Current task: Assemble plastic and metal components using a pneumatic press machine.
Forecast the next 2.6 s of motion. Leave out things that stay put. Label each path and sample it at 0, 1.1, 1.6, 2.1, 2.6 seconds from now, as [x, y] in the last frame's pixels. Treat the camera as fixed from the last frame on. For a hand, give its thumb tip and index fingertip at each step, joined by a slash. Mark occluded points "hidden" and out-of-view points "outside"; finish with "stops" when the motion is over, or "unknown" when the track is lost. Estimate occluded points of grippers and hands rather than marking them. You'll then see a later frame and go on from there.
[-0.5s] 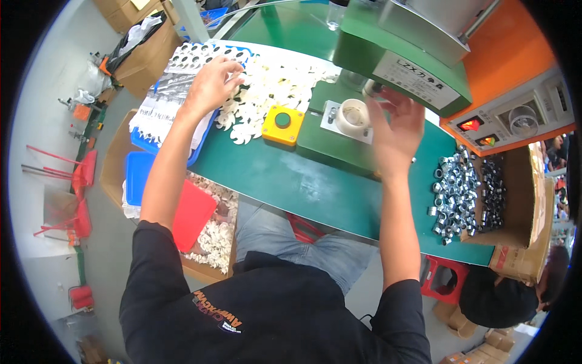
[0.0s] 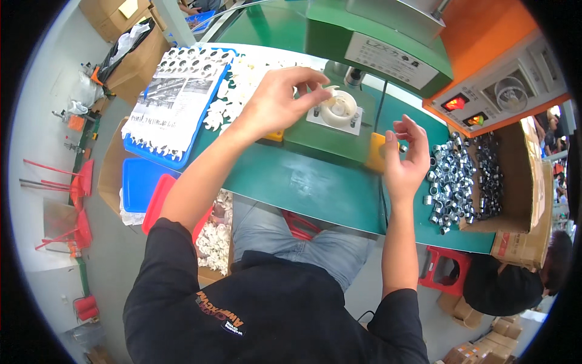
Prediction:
small white plastic part: [326, 92] [339, 102] stops
left hand: [329, 95]/[323, 84] [334, 101]/[327, 96] [327, 104]/[326, 99] [327, 113]/[328, 106] [271, 145]/[277, 118]
right hand: [388, 134]/[403, 116] [391, 154]/[399, 144] [392, 155]/[398, 146] [393, 156]/[399, 147] [379, 166]/[387, 150]

